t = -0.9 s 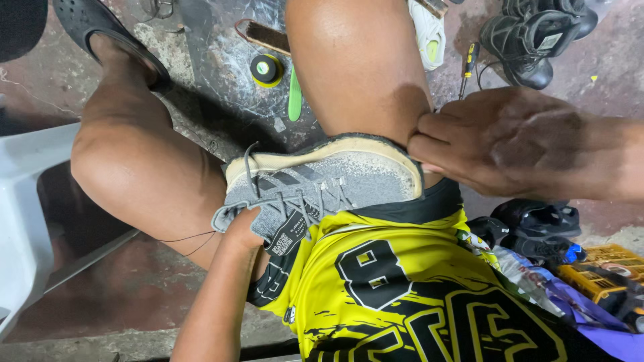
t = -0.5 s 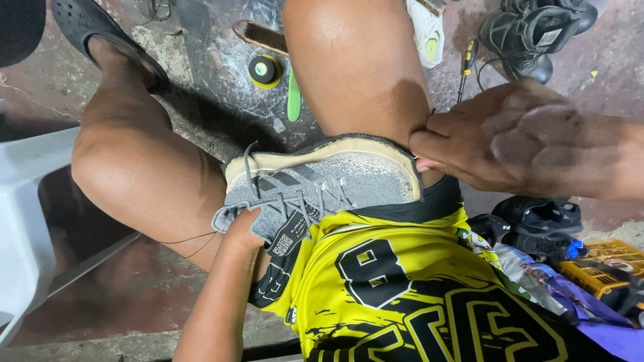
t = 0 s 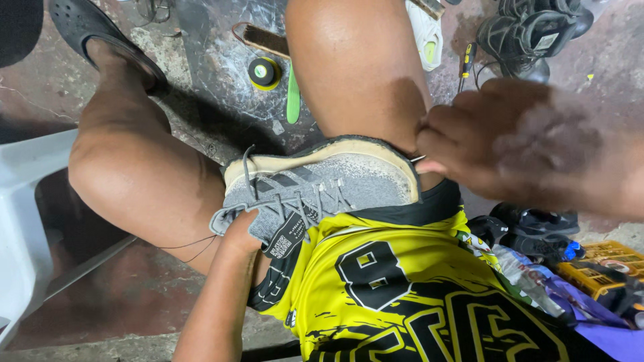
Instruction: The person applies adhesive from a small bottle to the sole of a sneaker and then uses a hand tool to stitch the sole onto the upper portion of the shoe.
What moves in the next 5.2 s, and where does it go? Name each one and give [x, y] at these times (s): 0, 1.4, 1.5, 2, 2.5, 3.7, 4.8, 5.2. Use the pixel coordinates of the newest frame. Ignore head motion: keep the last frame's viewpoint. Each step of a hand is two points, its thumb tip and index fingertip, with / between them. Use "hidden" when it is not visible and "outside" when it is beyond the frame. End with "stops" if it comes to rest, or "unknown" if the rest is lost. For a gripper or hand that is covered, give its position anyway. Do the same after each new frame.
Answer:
stitching awl: [421, 158] [428, 160] [425, 156] [418, 164] [437, 140] [444, 125] [429, 136] [435, 162]
black stitching thread: hidden [418, 170] [418, 169] [420, 157] [422, 144] [437, 140] [434, 133] [426, 145]
left hand: [279, 221]/[283, 208] [273, 217]/[278, 207] [273, 217]/[278, 207] [275, 218]/[279, 208] [274, 224]/[282, 213] [427, 144]/[422, 140] [434, 140]/[418, 141] [420, 137]/[409, 136]
right hand: [440, 178]/[435, 150] [448, 153]/[444, 169] [466, 159]/[439, 156] [452, 178]/[415, 144] [465, 152]/[476, 119] [437, 143]/[463, 113] [443, 149]/[467, 131] [442, 177]/[454, 163]

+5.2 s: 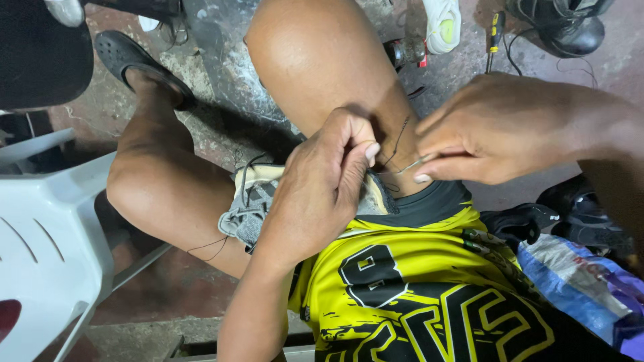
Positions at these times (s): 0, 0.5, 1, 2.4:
stitching awl: [420, 162] [410, 156] [411, 155] [418, 176]
left hand: [373, 146]/[361, 147] [365, 158]/[368, 131] [362, 159]/[363, 138] [360, 165]/[351, 155]
right hand: [425, 177]/[443, 160] [426, 169]/[435, 171] [416, 172]/[395, 177] [402, 193]/[402, 182]

